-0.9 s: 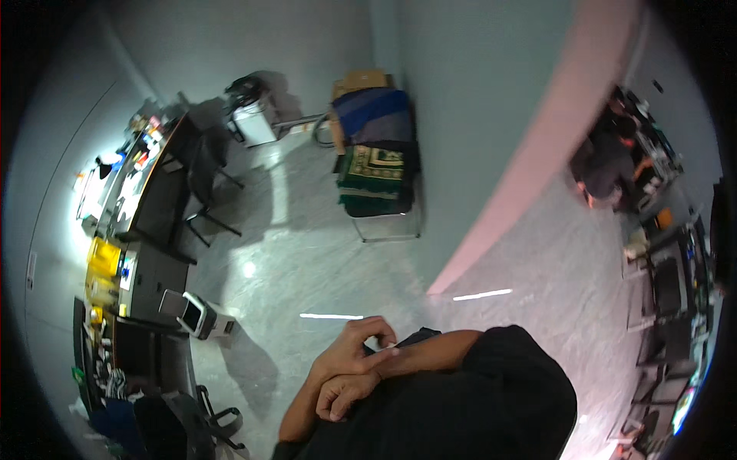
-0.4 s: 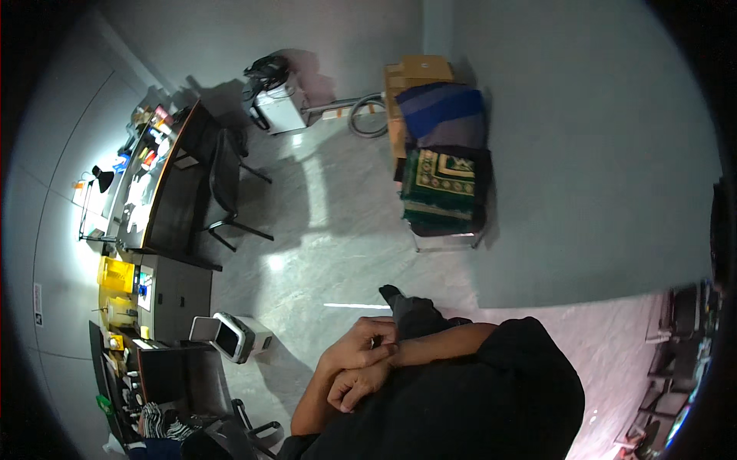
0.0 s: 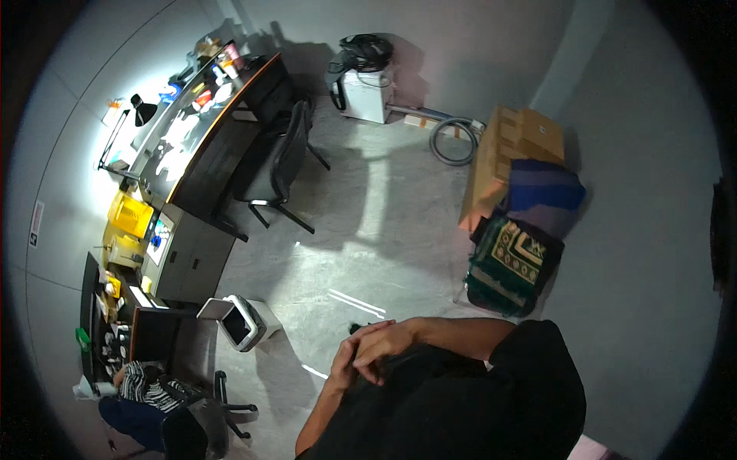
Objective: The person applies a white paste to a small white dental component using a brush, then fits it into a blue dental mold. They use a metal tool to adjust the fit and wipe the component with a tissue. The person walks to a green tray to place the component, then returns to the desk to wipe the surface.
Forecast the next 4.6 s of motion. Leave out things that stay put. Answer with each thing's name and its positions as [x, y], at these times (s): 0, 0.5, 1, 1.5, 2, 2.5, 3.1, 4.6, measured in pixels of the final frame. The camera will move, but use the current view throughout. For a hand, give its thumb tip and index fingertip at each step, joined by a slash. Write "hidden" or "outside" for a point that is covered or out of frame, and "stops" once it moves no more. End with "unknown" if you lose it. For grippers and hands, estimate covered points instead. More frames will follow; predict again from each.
white paper tissue: [175, 166] [175, 166] [175, 166] [175, 166] [191, 171] [173, 215] [218, 125] [206, 121]
left hand: [347, 341]/[379, 322] [216, 216]/[257, 218] [213, 187]/[212, 184] [184, 190]/[185, 187] [164, 216]/[165, 217] [164, 216]/[165, 216] [165, 195]/[166, 195] [169, 194]/[162, 205]
right hand: [359, 367]/[367, 379] [228, 272]/[241, 274] [217, 176]/[223, 181] [185, 163]/[186, 163] [193, 180]/[190, 168] [175, 215]/[173, 214] [213, 130]/[217, 129] [213, 118]/[205, 117]

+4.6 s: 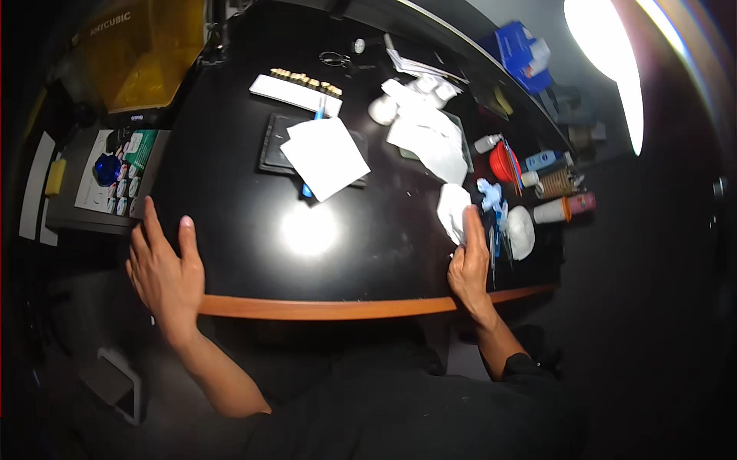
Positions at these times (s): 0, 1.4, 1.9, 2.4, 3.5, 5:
white paper tissue: [455, 210] [383, 196] [332, 252] [322, 257] [298, 236] [358, 258]
right hand: [465, 244]/[469, 211] [365, 234]/[386, 188] [411, 270]/[415, 243] [496, 207]/[497, 203] [454, 213]/[459, 214] [480, 215]/[480, 213]

